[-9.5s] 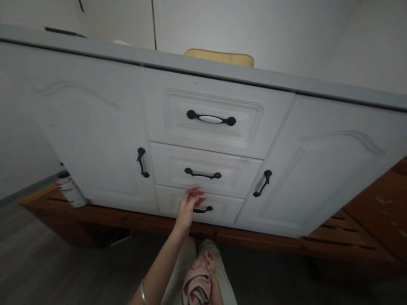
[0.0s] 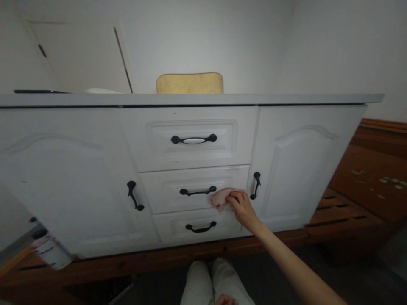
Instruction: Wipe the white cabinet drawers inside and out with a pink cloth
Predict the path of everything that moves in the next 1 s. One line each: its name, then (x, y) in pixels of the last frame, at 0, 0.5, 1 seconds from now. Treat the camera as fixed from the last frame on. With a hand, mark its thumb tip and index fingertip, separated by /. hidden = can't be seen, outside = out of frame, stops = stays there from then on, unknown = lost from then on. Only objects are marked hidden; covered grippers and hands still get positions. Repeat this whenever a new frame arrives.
pink cloth: (222, 199) (251, 171) (251, 300)
right hand: (235, 202)/(225, 198) (250, 189)/(256, 172) (238, 285)/(231, 273)

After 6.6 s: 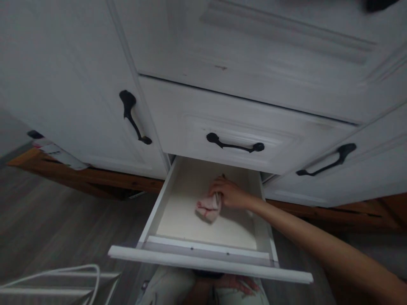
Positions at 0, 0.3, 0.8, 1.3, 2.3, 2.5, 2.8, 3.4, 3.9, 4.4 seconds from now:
pink cloth: (209, 207) (189, 165) (212, 194) (237, 227) (306, 227) (294, 224) (285, 229) (262, 179) (179, 181) (240, 193)
white drawer with black handle: (210, 229) (210, 229) (210, 229) (210, 229) (213, 213) (215, 197) (216, 179) stops
right hand: (217, 197)/(209, 199) (186, 159)/(184, 157) unknown

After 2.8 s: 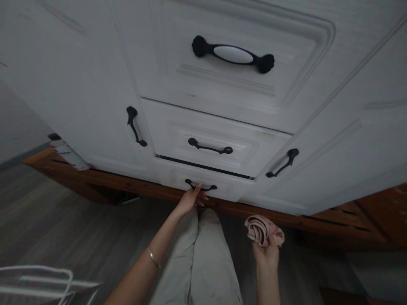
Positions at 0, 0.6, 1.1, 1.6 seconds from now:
pink cloth: (263, 230) (240, 181) (169, 181) (223, 195)
left hand: (201, 183)/(206, 196) (198, 228)/(199, 237) (192, 230)/(196, 231) (196, 226)/(197, 235)
right hand: (267, 229)/(265, 226) (229, 188)/(241, 185) (171, 186)/(169, 181) (231, 201)/(224, 193)

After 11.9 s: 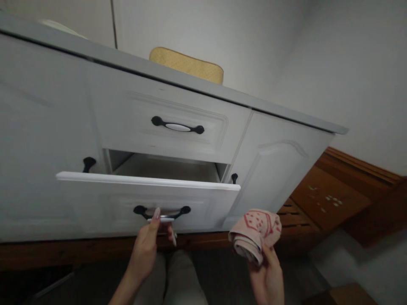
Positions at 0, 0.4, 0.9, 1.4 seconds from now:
pink cloth: (256, 234) (245, 227) (220, 170) (111, 184)
white drawer with black handle: (160, 202) (170, 179) stops
left hand: (161, 212)/(173, 234) (172, 181)/(178, 200) (149, 266)/(151, 281) unknown
right hand: (262, 239)/(262, 229) (249, 231)/(250, 220) (214, 180)/(224, 175) (112, 191)/(110, 189)

